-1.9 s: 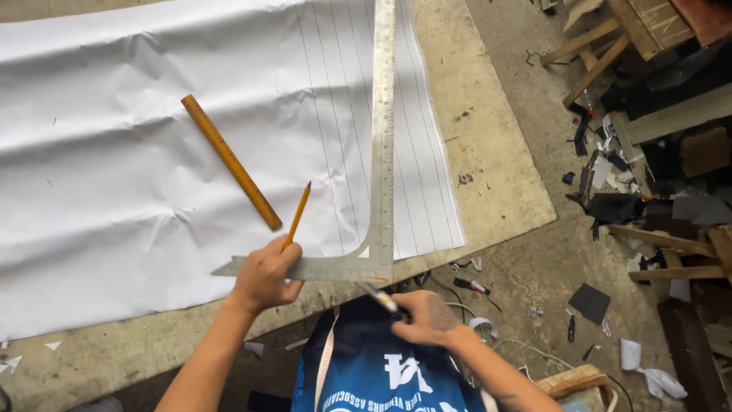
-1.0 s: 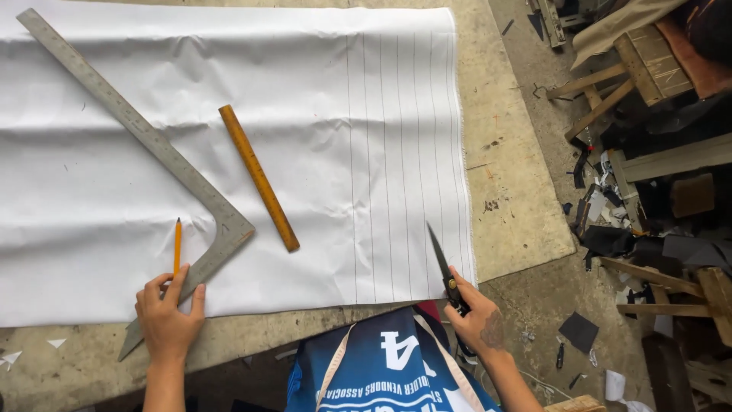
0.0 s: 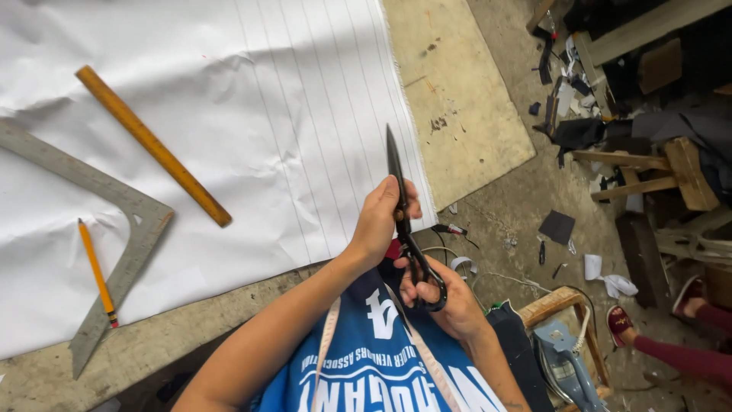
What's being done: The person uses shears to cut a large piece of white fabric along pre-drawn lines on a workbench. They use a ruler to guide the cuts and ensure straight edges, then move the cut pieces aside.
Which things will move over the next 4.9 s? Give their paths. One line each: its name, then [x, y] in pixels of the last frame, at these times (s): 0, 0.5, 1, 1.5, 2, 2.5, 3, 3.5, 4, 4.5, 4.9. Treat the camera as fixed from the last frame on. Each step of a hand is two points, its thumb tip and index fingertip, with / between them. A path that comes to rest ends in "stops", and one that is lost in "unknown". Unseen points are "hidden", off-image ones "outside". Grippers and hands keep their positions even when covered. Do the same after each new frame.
black tailor's shears: [403, 217] [446, 287] [445, 285] [431, 272] [431, 272] [428, 261] [426, 250] [420, 236] [417, 219] [411, 200] [406, 184]
left hand: [391, 177]/[412, 196] [387, 182]/[380, 143] [390, 184]/[384, 144] [390, 186]/[386, 148] [390, 186]/[386, 148] [384, 185]/[384, 149] [378, 183]/[379, 147] [376, 183]/[376, 145] stops
right hand: [418, 285]/[398, 268] [461, 333]/[450, 331] [459, 331]/[448, 329] [441, 317]/[437, 314] [438, 318]/[434, 315] [432, 303]/[430, 302] [430, 295]/[428, 296] [423, 281]/[423, 281] [416, 263]/[417, 262] [412, 244]/[413, 245] [408, 226]/[408, 230]

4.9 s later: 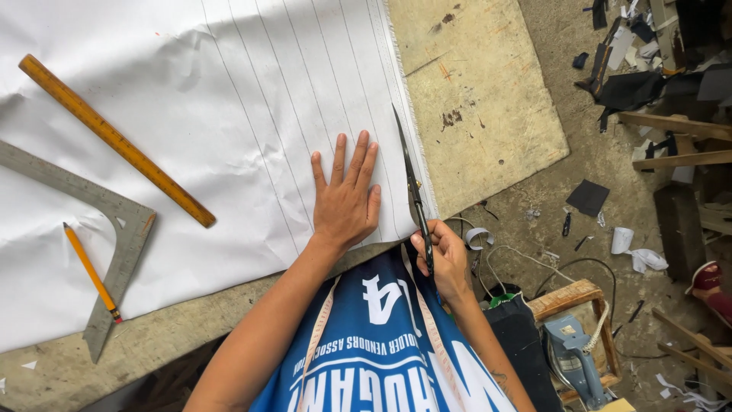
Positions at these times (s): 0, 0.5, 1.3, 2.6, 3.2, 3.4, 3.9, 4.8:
black tailor's shears: [413, 187] [409, 167] [402, 145] [394, 116] [390, 101] [385, 86] [381, 67] [370, 28]
right hand: [413, 236]/[414, 238] [409, 217]/[411, 222] [397, 192]/[401, 198] [391, 162]/[394, 171] [387, 149]/[393, 157] [383, 135]/[388, 143] [380, 116]/[386, 125] [366, 77]/[373, 89]

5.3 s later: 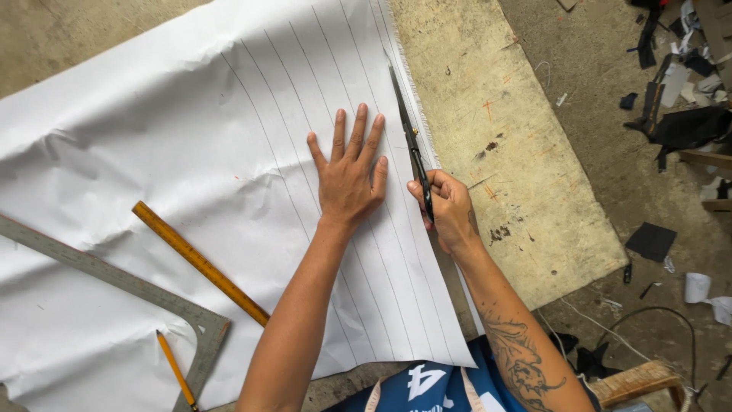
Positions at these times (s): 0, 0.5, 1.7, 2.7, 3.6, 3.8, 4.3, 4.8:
black tailor's shears: [411, 137] [405, 119] [397, 84] [394, 86] [426, 89] [499, 122] [629, 278] [498, 399]
narrow frayed white fabric strip: [435, 164] [435, 164] [435, 164] [435, 164] [442, 123] [463, 149] hidden hidden
left hand: [382, 159]/[383, 115] [382, 159]/[383, 116] [377, 152]/[380, 113] [357, 45]/[351, 6] [347, 50]/[341, 7] [373, 81]/[361, 38] [494, 355]/[510, 349] [423, 301]/[417, 266]
right hand: [408, 183]/[415, 191] [403, 162]/[410, 170] [395, 125]/[403, 138] [393, 131]/[404, 139] [421, 141]/[426, 147] [474, 183]/[480, 186] [590, 335]/[590, 332] outside

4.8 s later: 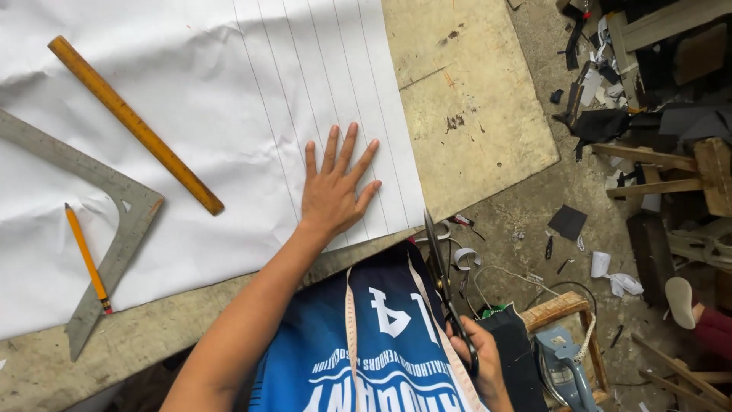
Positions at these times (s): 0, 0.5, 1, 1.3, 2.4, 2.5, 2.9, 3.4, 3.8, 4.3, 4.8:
black tailor's shears: [443, 286] [428, 301] [430, 294] [425, 288] [422, 279] [433, 289] [519, 211] outside outside outside outside
left hand: [380, 181]/[377, 140] [376, 178]/[377, 140] [377, 180]/[376, 140] [377, 180]/[376, 140] [376, 180]/[375, 140] [377, 180]/[375, 140] [378, 109]/[359, 73] outside outside outside outside
right hand: [453, 339]/[446, 338] [441, 351]/[428, 341] [437, 345]/[431, 343] [436, 338]/[427, 335] [429, 330]/[425, 328] [442, 342]/[437, 337] [534, 266]/[525, 258] outside outside outside outside

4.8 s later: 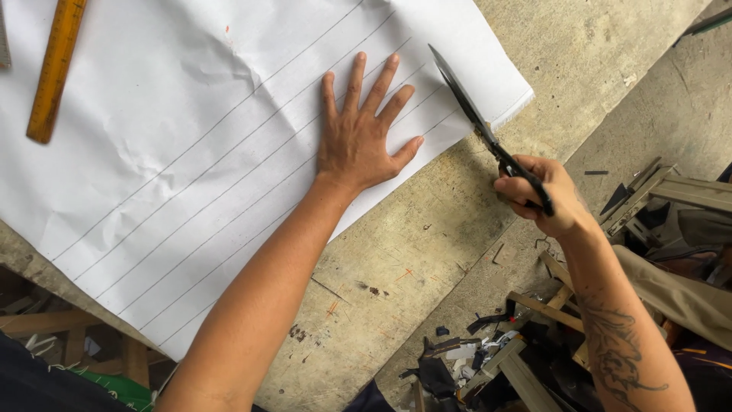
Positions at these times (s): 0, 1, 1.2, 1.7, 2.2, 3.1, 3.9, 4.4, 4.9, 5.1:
black tailor's shears: [485, 130] [454, 85] [452, 81] [447, 72] [447, 70] [488, 143] outside [171, 404] [132, 393] [116, 388]
left hand: [420, 141]/[410, 90] [421, 142]/[411, 88] [421, 142]/[411, 89] [421, 142]/[411, 89] [421, 143]/[412, 89] [413, 140]/[410, 88] [204, 297]/[244, 271] [205, 300]/[243, 267] [193, 309]/[235, 270] [191, 310]/[233, 270]
right hand: [495, 185]/[513, 187] [462, 137]/[468, 136] [460, 135]/[463, 133] [454, 128]/[467, 129] [453, 131]/[471, 131] [476, 206]/[501, 222] outside unknown

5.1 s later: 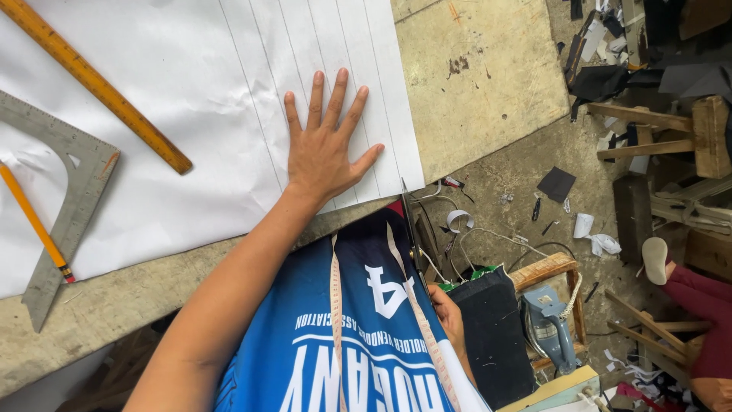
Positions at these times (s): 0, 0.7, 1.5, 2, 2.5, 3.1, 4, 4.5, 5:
black tailor's shears: [417, 254] [414, 251] [408, 241] [407, 231] [404, 218] [401, 197] [393, 158] [387, 137] [386, 119]
left hand: [384, 146]/[367, 85] [380, 149]/[363, 89] [366, 137]/[364, 90] [353, 135]/[351, 89] [349, 136]/[351, 90] [347, 136]/[349, 90] [343, 135]/[351, 92] stops
right hand: [432, 359]/[417, 341] [416, 304]/[409, 290] [411, 294]/[405, 285] [407, 284]/[406, 278] [402, 270]/[402, 267] [400, 250]/[401, 250] [388, 210]/[390, 211] [383, 188]/[386, 193] [382, 170]/[384, 176]

